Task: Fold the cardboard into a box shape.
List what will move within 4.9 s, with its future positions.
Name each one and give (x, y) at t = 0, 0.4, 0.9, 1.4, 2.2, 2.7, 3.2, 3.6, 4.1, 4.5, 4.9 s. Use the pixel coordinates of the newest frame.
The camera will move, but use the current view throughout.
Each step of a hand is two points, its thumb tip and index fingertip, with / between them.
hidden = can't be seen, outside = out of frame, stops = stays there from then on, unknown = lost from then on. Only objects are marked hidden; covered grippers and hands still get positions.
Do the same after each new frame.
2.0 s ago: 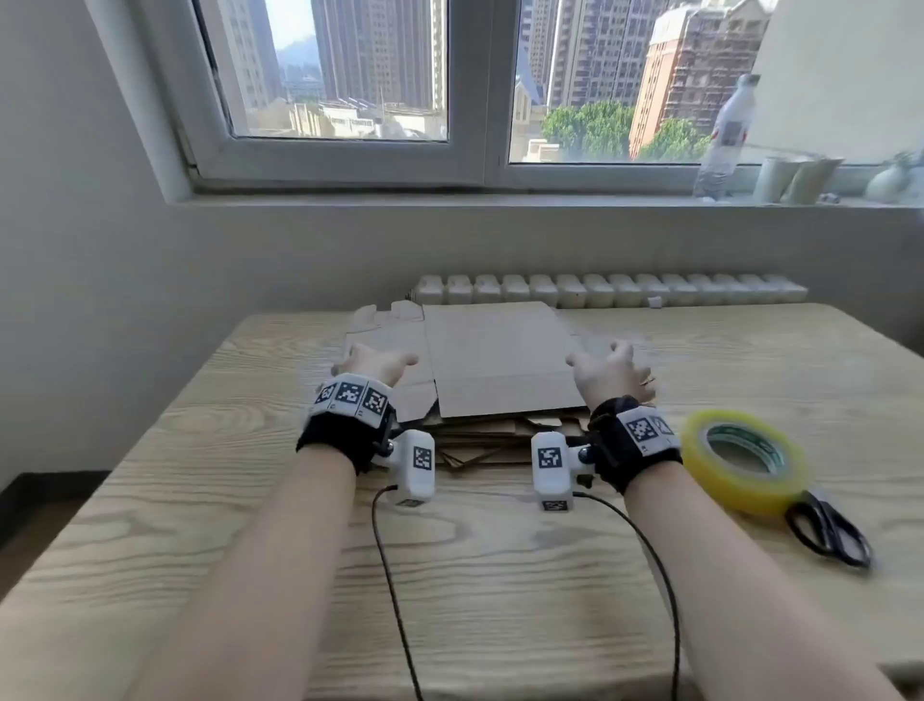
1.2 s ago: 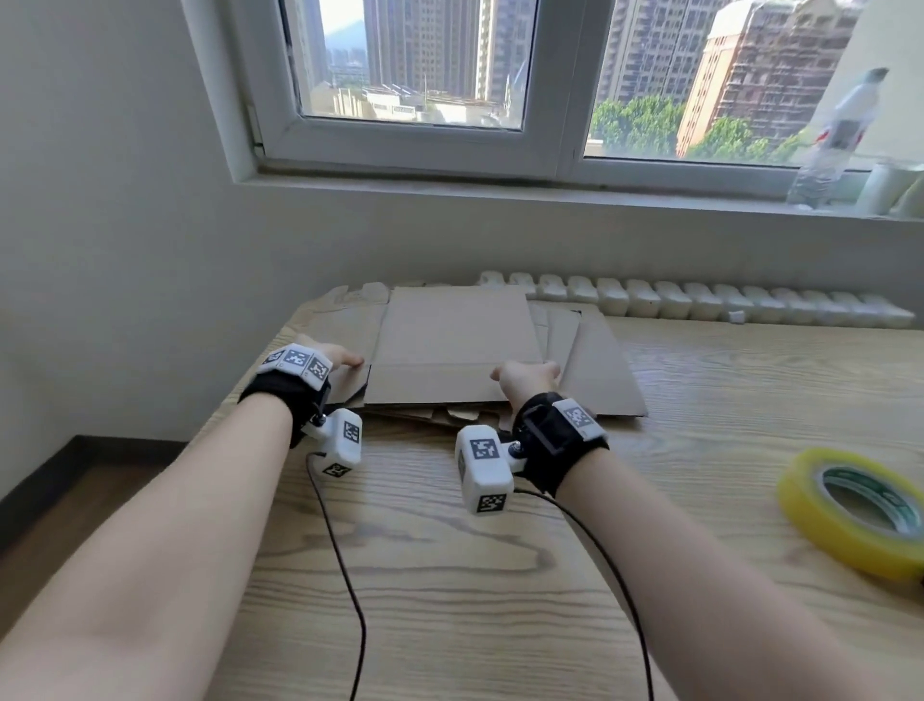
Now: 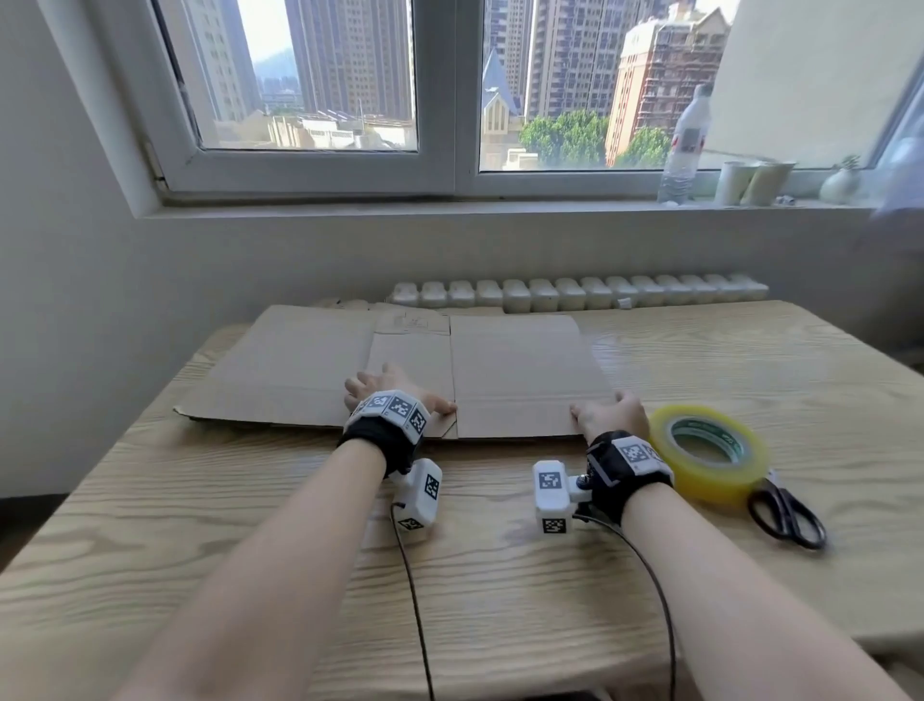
brown cardboard box: (491, 376) (497, 374) (537, 334) (523, 294) (527, 267) (551, 284) (558, 293) (553, 287) (559, 297) (558, 299) (559, 308)
left hand: (456, 405)/(392, 383) (462, 425)/(400, 372) (463, 313)/(448, 306) (434, 314)/(430, 284) (420, 235)/(407, 235) (440, 193)/(486, 215) (486, 233)/(476, 265) (494, 239)/(453, 214) (504, 263)/(447, 227) (519, 267)/(448, 217) (523, 267)/(444, 214)
right hand: (579, 410)/(605, 404) (579, 405)/(608, 401) (645, 305)/(685, 310) (623, 309)/(644, 289) (642, 286)/(616, 279) (657, 254)/(649, 259) (652, 269)/(641, 297) (632, 273)/(679, 246) (639, 277)/(678, 230) (622, 260)/(702, 191) (604, 268)/(673, 216)

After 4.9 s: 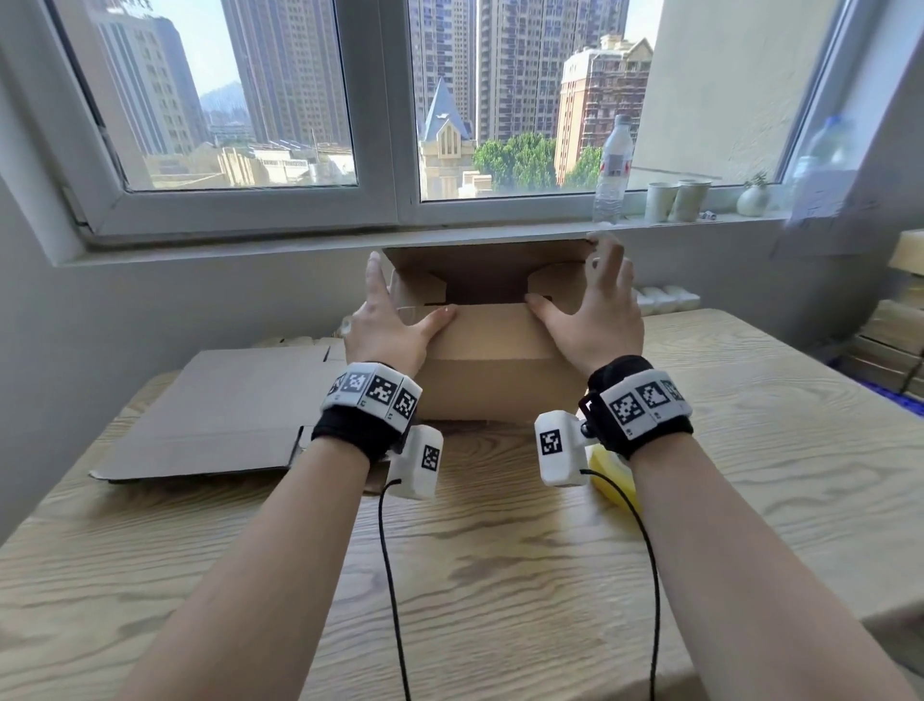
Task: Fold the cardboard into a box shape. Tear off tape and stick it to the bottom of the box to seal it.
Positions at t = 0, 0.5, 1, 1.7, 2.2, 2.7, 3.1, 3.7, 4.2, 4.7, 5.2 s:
brown cardboard box: (491, 338) (497, 373) (497, 368) (494, 364) (492, 368) (480, 381) (490, 380) (495, 384) (497, 377) (501, 366) (495, 336)
yellow packing tape roll: (614, 478) (614, 478) (614, 478) (614, 478) (614, 478) (614, 478) (614, 478) (614, 478) (662, 460) (595, 447) (503, 459)
left hand: (452, 301)/(372, 253) (457, 266)/(388, 246) (444, 273)/(436, 278) (375, 325)/(393, 370) (395, 391)/(398, 413) (419, 291)/(413, 267) (479, 329)/(464, 305) (475, 333)/(459, 309) (482, 326)/(456, 305) (504, 313)/(482, 295) (489, 390)/(490, 402)
right hand: (530, 297)/(588, 245) (559, 284)/(571, 284) (568, 301)/(559, 293) (592, 322)/(585, 319) (580, 323)/(572, 321) (556, 325)/(548, 332) (545, 340)/(538, 331) (613, 393)/(633, 390) (623, 444)/(635, 424) (593, 402)/(591, 394) (518, 408)/(508, 406)

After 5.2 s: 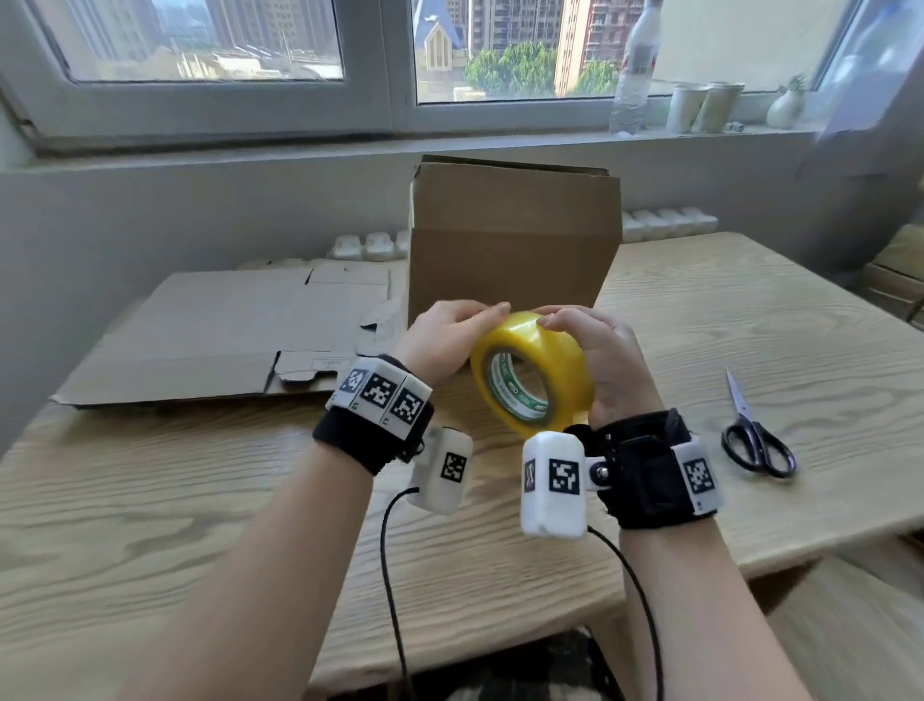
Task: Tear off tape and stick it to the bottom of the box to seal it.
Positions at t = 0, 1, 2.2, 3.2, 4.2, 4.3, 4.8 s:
yellow packing tape roll: (530, 374) (378, 380) (368, 394) (357, 390) (333, 404) stops
left hand: (507, 306)/(505, 321) (378, 328)/(407, 367) (397, 319)/(414, 335) (415, 328)/(400, 339) (418, 339)/(394, 343) (413, 339)/(390, 346) (409, 344)/(392, 353)
right hand: (539, 324)/(529, 321) (440, 343)/(420, 336) (437, 364)/(420, 338) (442, 351)/(449, 339) (435, 358)/(442, 368) (429, 361)/(438, 372) (432, 366)/(434, 361)

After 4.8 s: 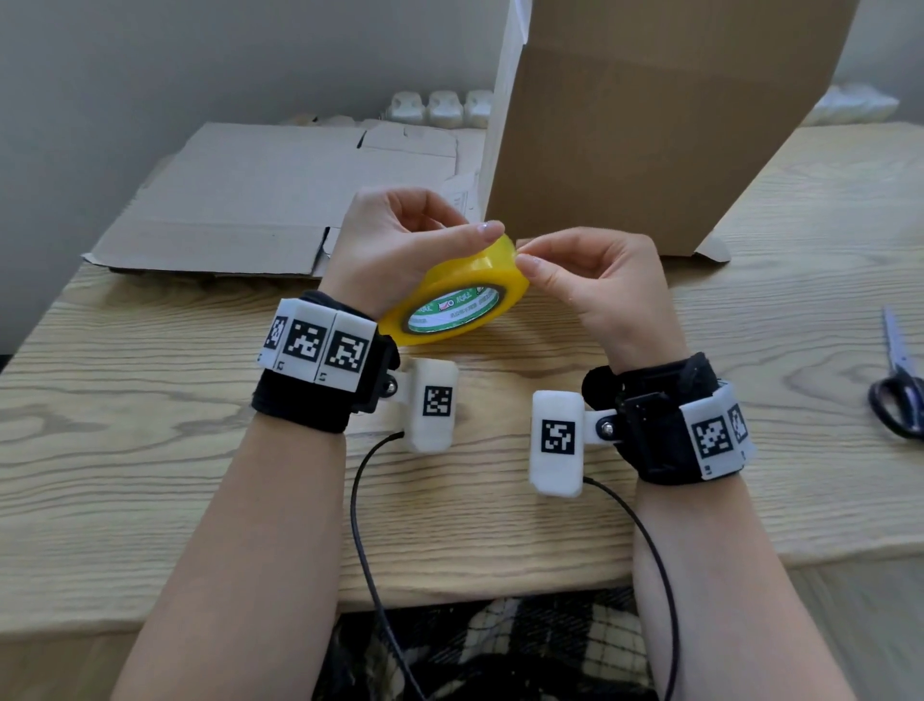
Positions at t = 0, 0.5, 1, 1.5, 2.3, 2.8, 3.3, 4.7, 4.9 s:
right hand: (521, 261)/(523, 254) (522, 266)/(528, 263) (520, 258)/(531, 266) (518, 255)/(527, 257) (520, 262)/(523, 258) (517, 257)/(521, 254) (525, 252)/(529, 257) (527, 260)/(536, 268) (527, 267)/(536, 267)

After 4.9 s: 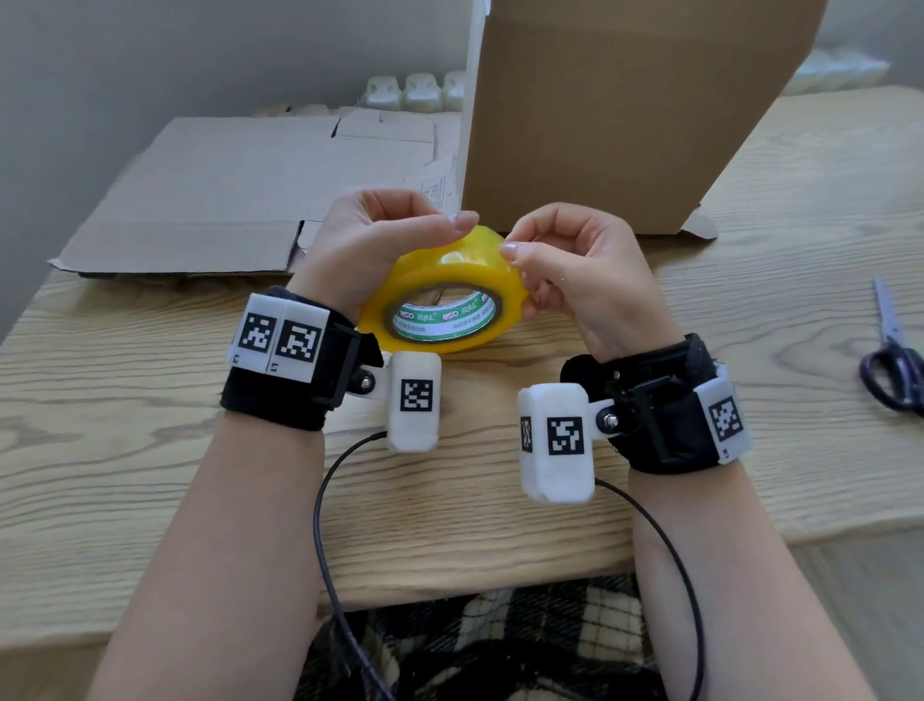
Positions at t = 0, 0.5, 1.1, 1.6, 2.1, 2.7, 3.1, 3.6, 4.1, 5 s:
yellow packing tape roll: (442, 293) (443, 294) (445, 295) (444, 294) (445, 293) (446, 292) (444, 293) (442, 292) (438, 283) (423, 292)
right hand: (504, 252)/(513, 252) (499, 236)/(502, 248) (511, 244)/(499, 246) (508, 238)/(499, 246) (512, 241)/(495, 241) (521, 259)/(493, 242) (503, 253)/(490, 235) (514, 248)/(487, 235) (503, 223)/(520, 235) (482, 231)/(496, 262)

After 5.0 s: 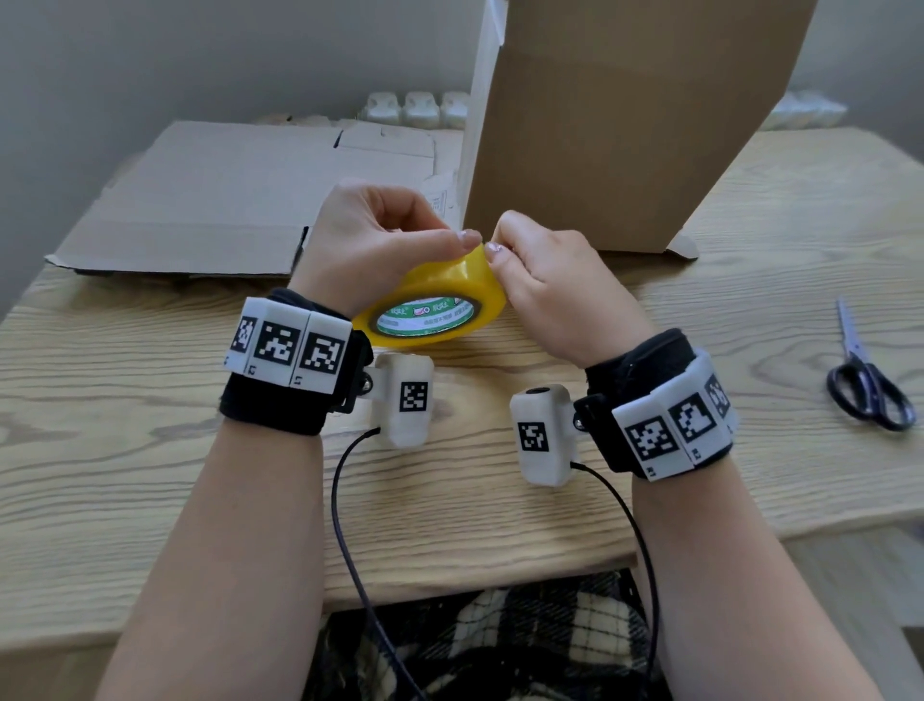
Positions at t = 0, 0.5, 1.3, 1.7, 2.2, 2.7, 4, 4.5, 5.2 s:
yellow packing tape roll: (432, 299) (424, 295) (440, 284) (440, 281) (458, 261) (478, 278) (558, 297) (511, 286) (497, 290)
left hand: (481, 234)/(452, 247) (479, 230)/(448, 240) (481, 213)/(457, 230) (483, 212)/(458, 226) (459, 190)/(453, 203) (494, 181)/(464, 246) (590, 168)/(554, 234) (489, 200)/(521, 189) (543, 199)/(502, 220)
right hand: (489, 243)/(500, 273) (493, 248)/(504, 273) (503, 216)/(516, 251) (503, 218)/(526, 256) (551, 182)/(557, 233) (581, 185)/(589, 232) (747, 202)/(752, 236) (824, 258)/(840, 272) (796, 257)/(798, 278)

